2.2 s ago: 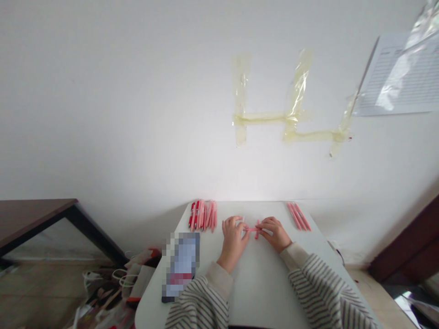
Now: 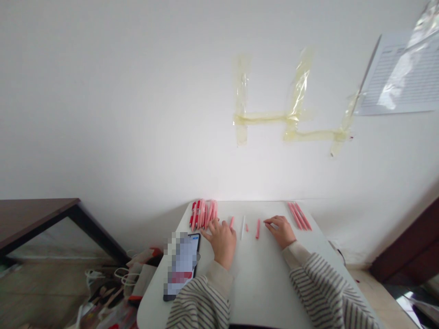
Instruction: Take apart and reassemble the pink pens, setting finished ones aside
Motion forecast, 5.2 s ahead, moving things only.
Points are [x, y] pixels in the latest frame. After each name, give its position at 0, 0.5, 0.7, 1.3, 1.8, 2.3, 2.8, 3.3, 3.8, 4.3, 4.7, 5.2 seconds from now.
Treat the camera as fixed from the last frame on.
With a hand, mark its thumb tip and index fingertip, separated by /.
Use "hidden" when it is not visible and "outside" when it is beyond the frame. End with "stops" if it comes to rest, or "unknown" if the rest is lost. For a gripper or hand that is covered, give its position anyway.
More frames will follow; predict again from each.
left hand: [228, 229]/[227, 227] [247, 230]/[248, 226] [251, 233]/[252, 230] [251, 233]/[252, 232] [235, 227]/[237, 229] [236, 231]/[238, 231] [234, 226]/[235, 222] [225, 228]/[231, 224] [225, 228]/[231, 225] [227, 227]/[232, 223] [239, 231]/[243, 227] [239, 231]/[243, 228]
right hand: [266, 222]/[264, 223] [260, 228]/[259, 229] [257, 231]/[257, 231] [257, 232]/[255, 229] [267, 224]/[265, 221] [267, 224]/[265, 222] [268, 224]/[265, 222] [271, 225]/[266, 218] [271, 225]/[266, 218] [270, 224]/[266, 219] [260, 216]/[253, 214] [249, 217]/[242, 218]

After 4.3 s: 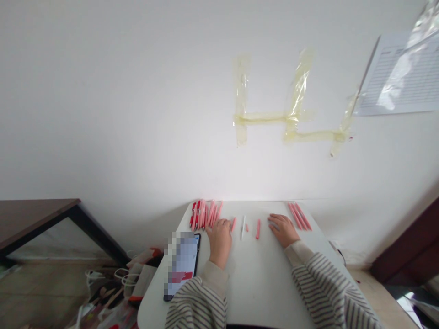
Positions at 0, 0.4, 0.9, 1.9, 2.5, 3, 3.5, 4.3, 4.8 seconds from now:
white pen refill: [243, 228] [243, 228] [244, 225] [248, 222] [261, 219] stops
left hand: [227, 227]/[233, 223] [239, 231]/[243, 227] [239, 231]/[243, 228] [239, 231]/[242, 229] [243, 232]/[242, 229] [243, 232]/[242, 231] [241, 233]/[241, 232] [239, 233]/[241, 230] [238, 230]/[241, 229]
right hand: [271, 224]/[266, 219] [260, 217]/[254, 214] [249, 217]/[242, 218] [252, 213]/[250, 217] [273, 217]/[269, 218] stops

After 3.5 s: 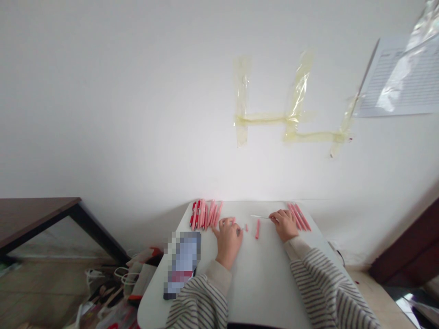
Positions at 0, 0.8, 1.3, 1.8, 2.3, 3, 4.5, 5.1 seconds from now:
white pen refill: [261, 218] [262, 217] [261, 217] [256, 221] [255, 223] [253, 224] [257, 220] [258, 220]
left hand: [241, 232]/[241, 232] [239, 232]/[241, 230] [237, 230]/[240, 229] [236, 226]/[238, 225] [237, 226]/[239, 225] [239, 227]/[241, 226] [232, 228]/[232, 224] [229, 227]/[231, 227]
right hand: [273, 218]/[269, 218] [272, 218]/[269, 218] [273, 217]/[269, 218] [267, 221]/[265, 221] stops

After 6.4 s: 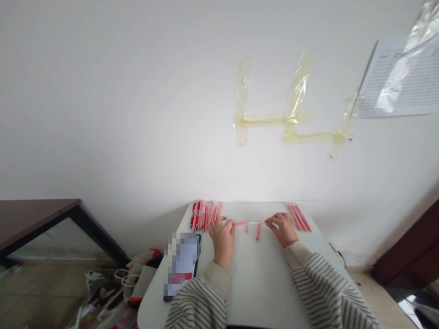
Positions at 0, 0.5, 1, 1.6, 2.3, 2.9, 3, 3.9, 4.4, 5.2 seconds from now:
pink lower pen barrel: [239, 224] [241, 225] [246, 226] [248, 227] [248, 228] [241, 224] [237, 223] [233, 225] [234, 225] hidden
white pen refill: [256, 222] [255, 223] [254, 224] [256, 227] [256, 227] [248, 218] [244, 215] [236, 217] stops
left hand: [233, 228]/[235, 224] [236, 227]/[237, 225] [240, 229]/[241, 227] [242, 229]/[243, 227] [243, 232]/[244, 230] [237, 228]/[238, 227] [233, 227]/[234, 226] [229, 230]/[228, 229] [231, 230]/[230, 227] [249, 232]/[249, 230]

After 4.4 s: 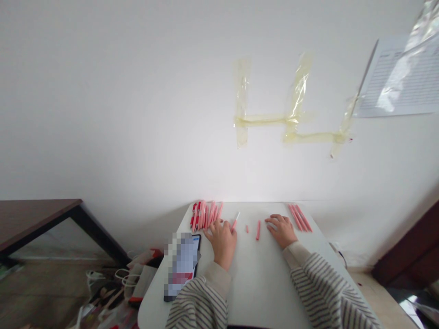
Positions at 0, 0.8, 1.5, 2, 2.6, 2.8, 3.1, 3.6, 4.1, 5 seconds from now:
left hand: [231, 230]/[230, 227] [249, 232]/[249, 230] [243, 231]/[243, 229] [239, 229]/[241, 226] [239, 229]/[240, 227] [239, 228]/[240, 227] [241, 228]/[243, 227] [246, 230]/[246, 229] [246, 231]/[247, 231] [249, 232]/[249, 229]
right hand: [269, 226]/[265, 221] [269, 226]/[265, 221] [259, 225]/[254, 224] [254, 226]/[250, 227] [253, 226]/[250, 229] [254, 224]/[251, 226] [259, 223]/[255, 224] [259, 227]/[254, 227] [259, 227]/[254, 227] [255, 230]/[251, 230]

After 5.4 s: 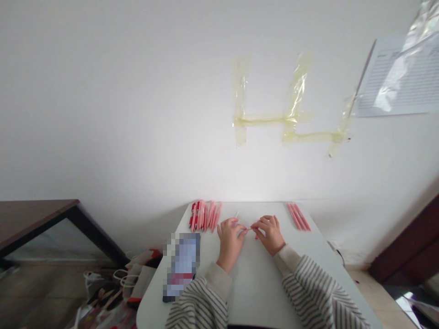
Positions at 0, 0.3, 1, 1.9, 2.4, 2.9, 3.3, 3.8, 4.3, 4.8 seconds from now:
pink upper pen barrel with clip: [256, 237] [256, 237] [256, 237] [256, 237] [256, 237] [256, 232] [255, 226] [254, 226] stops
right hand: [254, 228]/[251, 228] [254, 228]/[250, 229] [253, 228]/[251, 229] [253, 228]/[250, 226] [265, 228]/[255, 223] [261, 228]/[257, 228] [262, 223]/[258, 222] [262, 224]/[258, 222] [260, 225]/[256, 224] [259, 225]/[255, 225]

